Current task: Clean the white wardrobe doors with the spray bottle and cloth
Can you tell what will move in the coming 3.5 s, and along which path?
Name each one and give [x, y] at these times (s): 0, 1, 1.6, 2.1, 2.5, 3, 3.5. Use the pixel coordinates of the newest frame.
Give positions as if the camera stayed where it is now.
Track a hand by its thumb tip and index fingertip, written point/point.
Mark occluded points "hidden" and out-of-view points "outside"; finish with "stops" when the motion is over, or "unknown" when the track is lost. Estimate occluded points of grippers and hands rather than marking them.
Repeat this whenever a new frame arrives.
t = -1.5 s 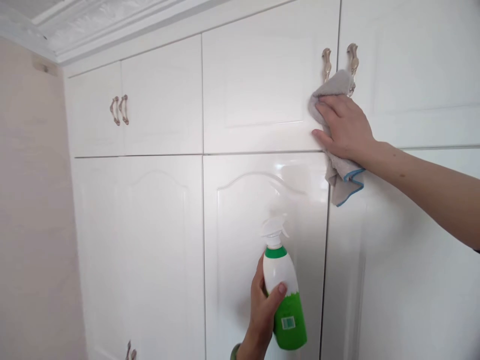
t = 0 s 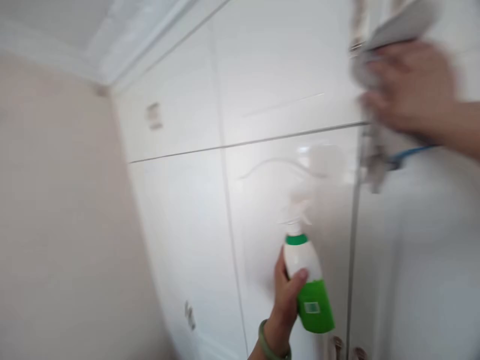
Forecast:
white and green spray bottle: [305, 272] [328, 269] [340, 270] [351, 270] [370, 273] [477, 308] outside
grey cloth with blue trim: [390, 100] [419, 56] outside outside outside outside outside
left hand: [310, 269]/[304, 248] [332, 260]/[320, 248] [348, 267]/[329, 250] [364, 268]/[339, 247] [383, 273]/[357, 251] outside/[464, 285] outside
right hand: [355, 100]/[361, 69] [390, 1]/outside outside outside outside outside outside

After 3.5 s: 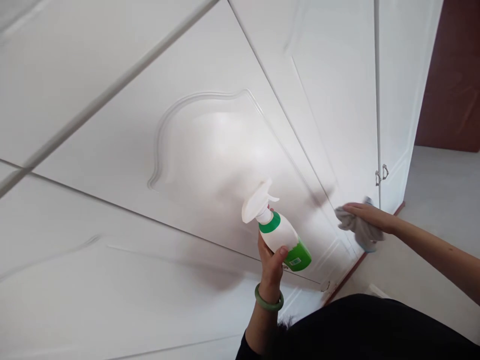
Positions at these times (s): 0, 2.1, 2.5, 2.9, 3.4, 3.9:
white and green spray bottle: [278, 232] [294, 318] [302, 313] [313, 313] outside outside
grey cloth with blue trim: [360, 226] [285, 338] [294, 326] [303, 324] outside outside
left hand: [285, 242]/[277, 217] [315, 328]/[294, 324] [320, 316]/[299, 318] [329, 318]/[307, 315] outside outside
right hand: [339, 206]/[339, 210] [277, 336]/[283, 339] unknown

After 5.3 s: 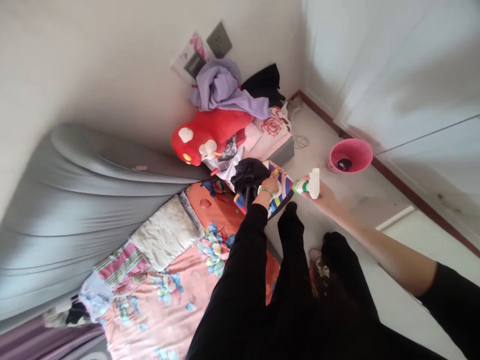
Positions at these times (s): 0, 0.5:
white and green spray bottle: [307, 185] [274, 175]
left hand: [283, 184]/[279, 178] [272, 192]/[270, 188]
right hand: [303, 193]/[302, 181] [271, 178]/[271, 168]

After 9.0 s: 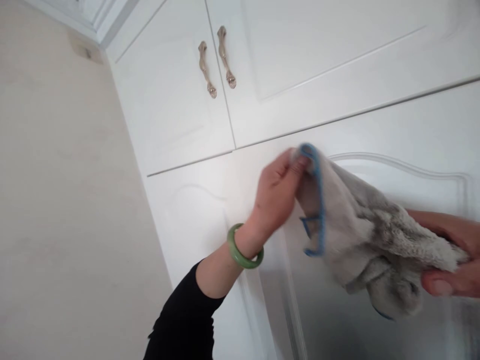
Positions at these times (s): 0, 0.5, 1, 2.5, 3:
grey cloth with blue trim: [367, 235] [392, 135] [417, 34] [297, 79] [349, 47]
left hand: [309, 148]/[319, 160] [399, 93]/[419, 29] [333, 109]/[356, 53] [345, 141]/[317, 91] [433, 136]/[397, 54]

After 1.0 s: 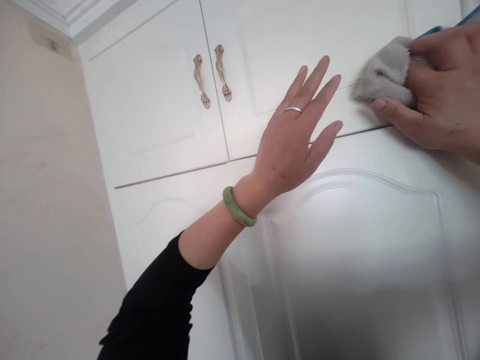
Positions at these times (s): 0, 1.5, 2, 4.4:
grey cloth with blue trim: [390, 75] [296, 99] [340, 77] [283, 67]
left hand: [333, 128]/[348, 83] [341, 158]/[312, 112] [413, 157]/[377, 88] [289, 102]/[258, 58]
right hand: [380, 102]/[375, 89] [280, 144]/[281, 154] [324, 123]/[312, 119] [244, 105]/[239, 91]

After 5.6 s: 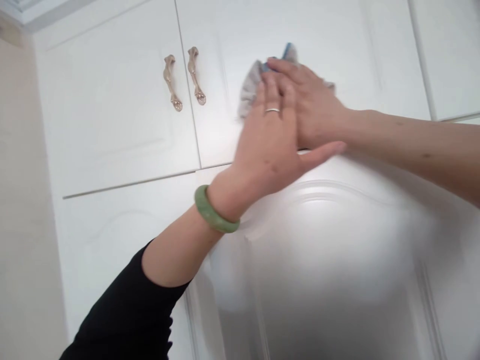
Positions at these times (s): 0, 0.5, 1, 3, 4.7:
grey cloth with blue trim: [274, 85] [259, 80] [245, 75] hidden [373, 58]

